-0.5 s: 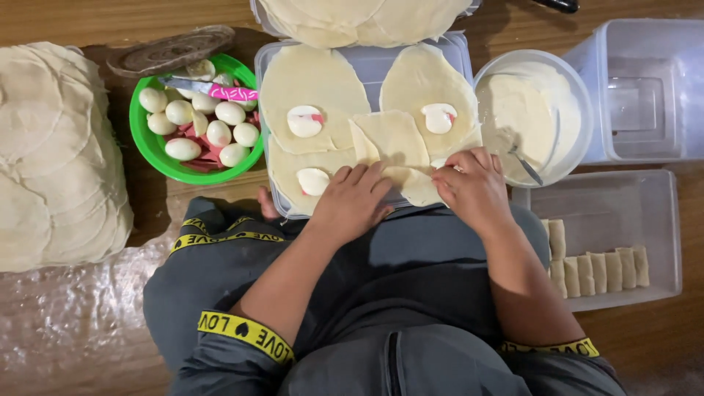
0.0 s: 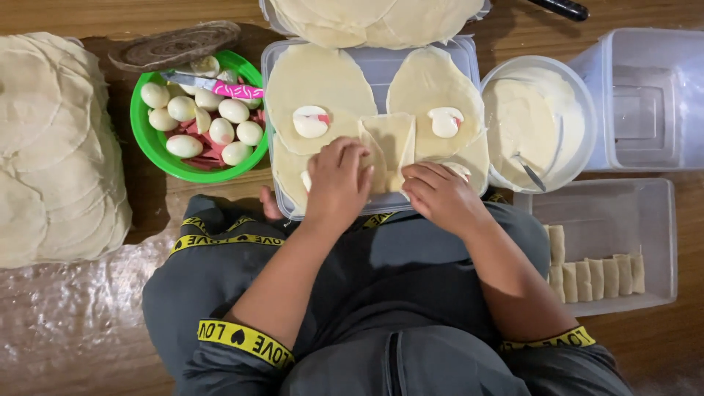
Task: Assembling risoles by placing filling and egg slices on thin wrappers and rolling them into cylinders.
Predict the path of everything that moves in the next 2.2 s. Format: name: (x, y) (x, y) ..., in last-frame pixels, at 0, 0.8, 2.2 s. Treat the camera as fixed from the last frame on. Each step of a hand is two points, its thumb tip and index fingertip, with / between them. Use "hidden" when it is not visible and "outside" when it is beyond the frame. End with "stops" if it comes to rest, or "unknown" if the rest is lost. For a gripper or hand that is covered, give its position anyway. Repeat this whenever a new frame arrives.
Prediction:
folded risoles wrapper with filling: (387, 157) (387, 149) (388, 102)
left hand: (375, 170)/(371, 155) (385, 173)/(376, 159) (368, 99)/(364, 97)
right hand: (408, 187)/(408, 183) (403, 178)/(402, 159) (403, 98)/(405, 94)

